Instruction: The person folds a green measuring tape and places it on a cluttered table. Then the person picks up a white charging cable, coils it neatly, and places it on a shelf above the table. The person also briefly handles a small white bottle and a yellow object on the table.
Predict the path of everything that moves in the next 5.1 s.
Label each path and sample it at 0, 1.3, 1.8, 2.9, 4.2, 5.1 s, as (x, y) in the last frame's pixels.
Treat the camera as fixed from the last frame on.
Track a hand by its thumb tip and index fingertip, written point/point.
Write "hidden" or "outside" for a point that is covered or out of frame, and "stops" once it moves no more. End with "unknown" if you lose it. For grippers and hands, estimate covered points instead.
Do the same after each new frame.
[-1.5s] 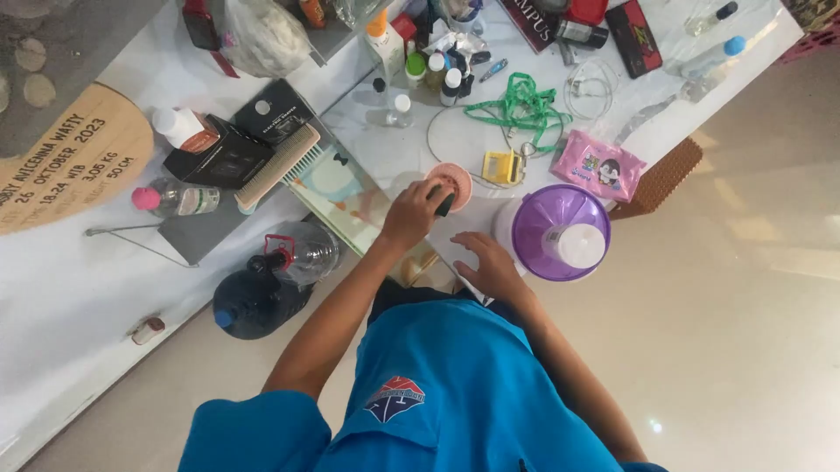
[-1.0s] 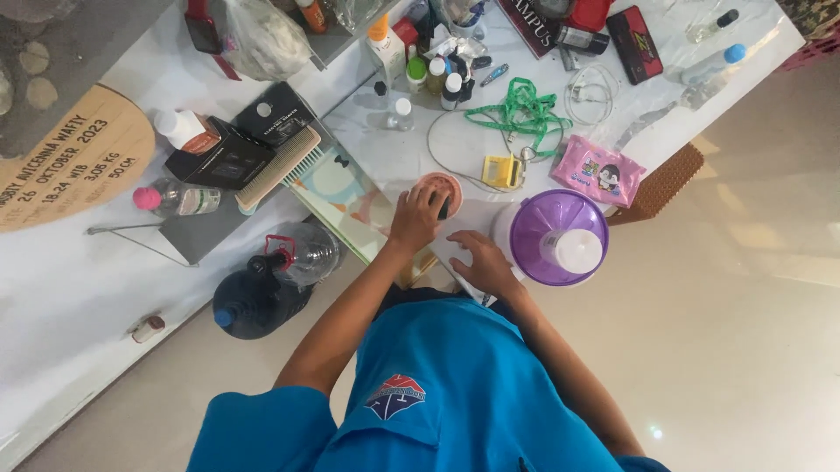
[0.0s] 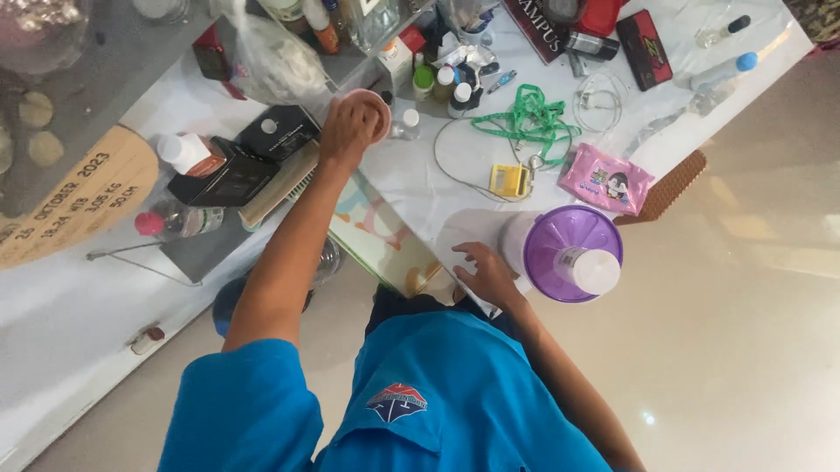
green measuring tape: (530, 121) (530, 121) (530, 121) (536, 117) (423, 392) outside
left hand: (365, 126)/(369, 117) (445, 244)/(442, 228) (517, 184)/(504, 179) (529, 136)/(527, 134) (394, 369)/(384, 351) outside
right hand: (454, 269)/(453, 249) (462, 293)/(461, 276) (486, 318)/(487, 299) (559, 322)/(558, 309) (648, 286)/(663, 271) (560, 375)/(539, 388)

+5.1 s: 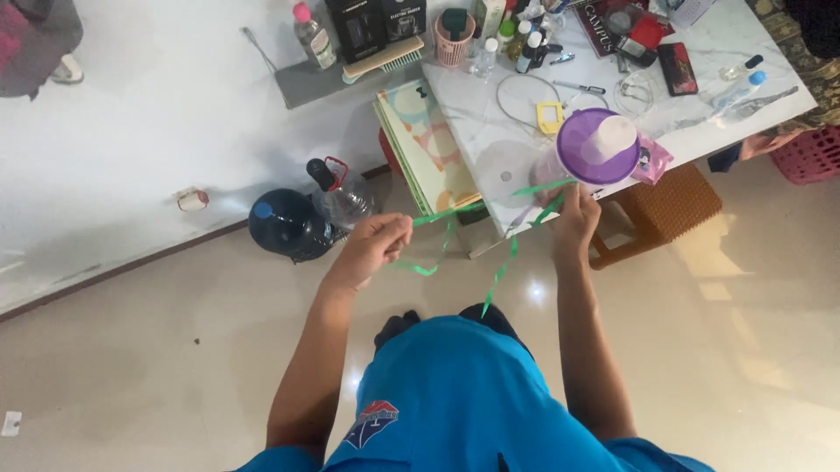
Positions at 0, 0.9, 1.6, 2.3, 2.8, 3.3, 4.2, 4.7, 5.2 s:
green measuring tape: (472, 208) (478, 278) (507, 223) (517, 230) (481, 282) (487, 289) (501, 254) (492, 275) (483, 274)
left hand: (406, 217)/(404, 246) (490, 286)/(482, 253) (390, 235)/(386, 260) (449, 247)/(451, 264) (494, 260)/(482, 263) (469, 260)/(451, 276) (469, 256)/(463, 280) (476, 270)/(485, 289) (483, 258)/(494, 248)
right hand: (571, 181)/(550, 197) (489, 276)/(473, 278) (688, 192)/(693, 186) (583, 215)/(581, 222) (490, 243)/(490, 250) (523, 238)/(517, 252) (529, 235)/(526, 238) (530, 254)/(551, 219) (482, 277)/(469, 266)

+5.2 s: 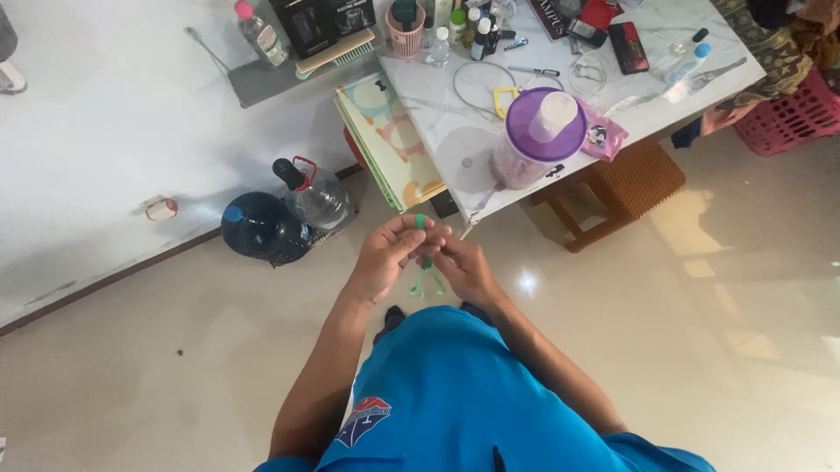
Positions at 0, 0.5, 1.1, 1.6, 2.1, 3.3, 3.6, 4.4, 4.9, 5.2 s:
green measuring tape: (423, 249) (432, 247) (404, 233) (423, 239) (448, 253) (415, 241) (409, 237) (402, 241) (397, 241) (410, 242)
left hand: (423, 233)/(434, 223) (441, 261)/(450, 242) (398, 217)/(396, 195) (413, 241)/(428, 231) (445, 264)/(465, 261) (404, 248)/(417, 243) (391, 239)/(400, 232) (377, 237)/(390, 239) (382, 230)/(390, 218) (403, 235)/(415, 220)
right hand: (430, 254)/(417, 245) (444, 229)/(437, 223) (426, 248)/(419, 241) (431, 236)/(429, 233) (444, 237)/(450, 238) (428, 253)/(417, 257) (418, 251)/(412, 248) (420, 250)/(419, 249) (414, 256)/(410, 252) (425, 250)/(412, 246)

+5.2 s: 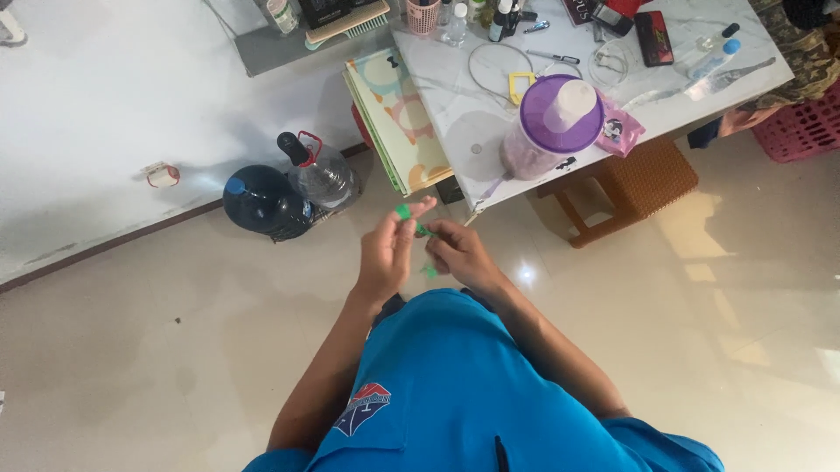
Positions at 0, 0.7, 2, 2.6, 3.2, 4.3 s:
green measuring tape: (416, 228) (421, 226) (394, 213) (458, 239) (420, 234) (435, 233)
left hand: (410, 221)/(423, 206) (410, 223)/(427, 215) (381, 204)/(390, 181) (435, 238)/(440, 272) (409, 232)/(428, 233) (422, 242)/(430, 245)
right hand: (430, 238)/(417, 233) (448, 231)/(434, 235) (422, 234)/(414, 222) (455, 236)/(452, 229) (432, 231)/(414, 223) (439, 237)/(434, 224)

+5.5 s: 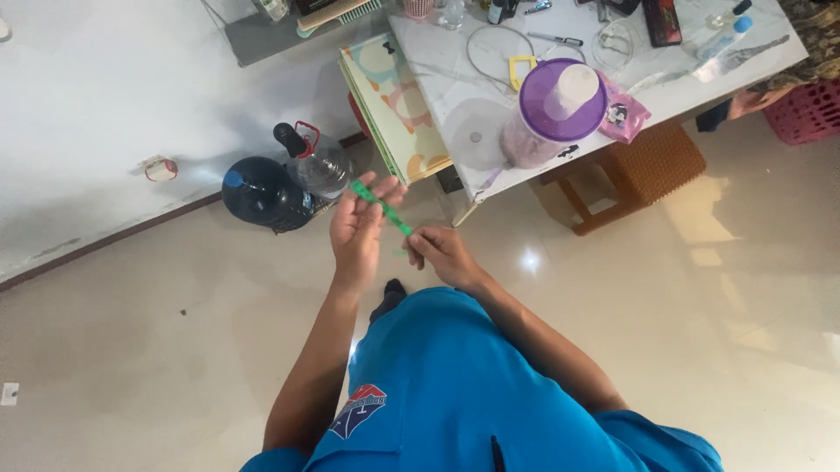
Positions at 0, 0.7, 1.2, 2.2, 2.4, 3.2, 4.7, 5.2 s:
green measuring tape: (379, 206) (425, 243) (407, 230) (416, 237) (391, 230) (392, 225) (412, 240) (389, 241)
left hand: (376, 205)/(373, 174) (415, 253)/(429, 264) (405, 227)/(428, 218) (406, 246)/(433, 248) (384, 237)/(400, 213) (403, 234)/(389, 191) (416, 253)/(423, 256) (384, 242)/(403, 240)
right hand: (411, 234)/(405, 252) (446, 201)/(444, 207) (421, 236)/(415, 236) (443, 209)/(436, 224) (424, 229)/(417, 239) (440, 242)/(438, 265) (424, 232)/(425, 232) (424, 229)/(411, 220)

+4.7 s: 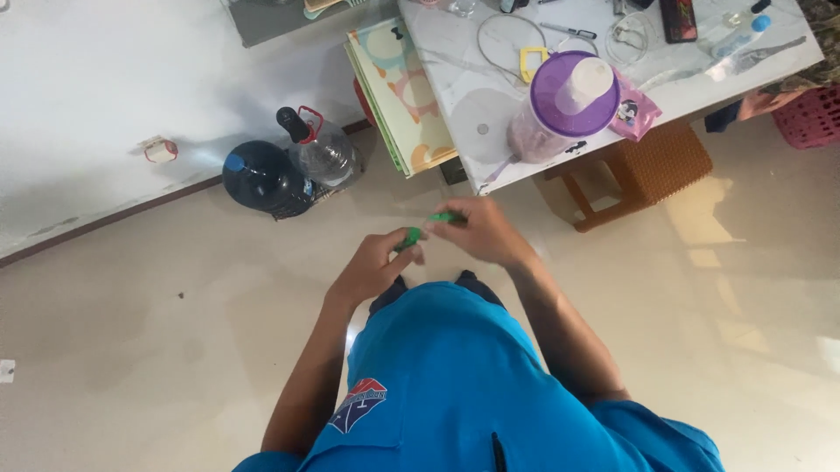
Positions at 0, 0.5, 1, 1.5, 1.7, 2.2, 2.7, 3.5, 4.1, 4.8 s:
green measuring tape: (416, 233) (392, 234) (379, 206) (428, 237) (430, 232) (413, 230) (379, 206) (390, 216) (438, 239) (485, 257)
left hand: (420, 247)/(427, 250) (388, 234)/(406, 233) (374, 207)/(378, 179) (429, 245)/(432, 261) (425, 246)/(433, 267) (406, 227)/(422, 250) (365, 209)/(372, 175) (386, 206)/(382, 199) (443, 242)/(451, 256) (492, 235)/(496, 250)
right hand: (428, 226)/(430, 226) (428, 223)/(415, 212) (410, 223)/(405, 241) (436, 206)/(444, 214) (447, 196)/(454, 190) (415, 230)/(409, 236) (417, 226)/(415, 246) (415, 245)/(421, 255) (436, 220)/(434, 223) (489, 227)/(474, 218)

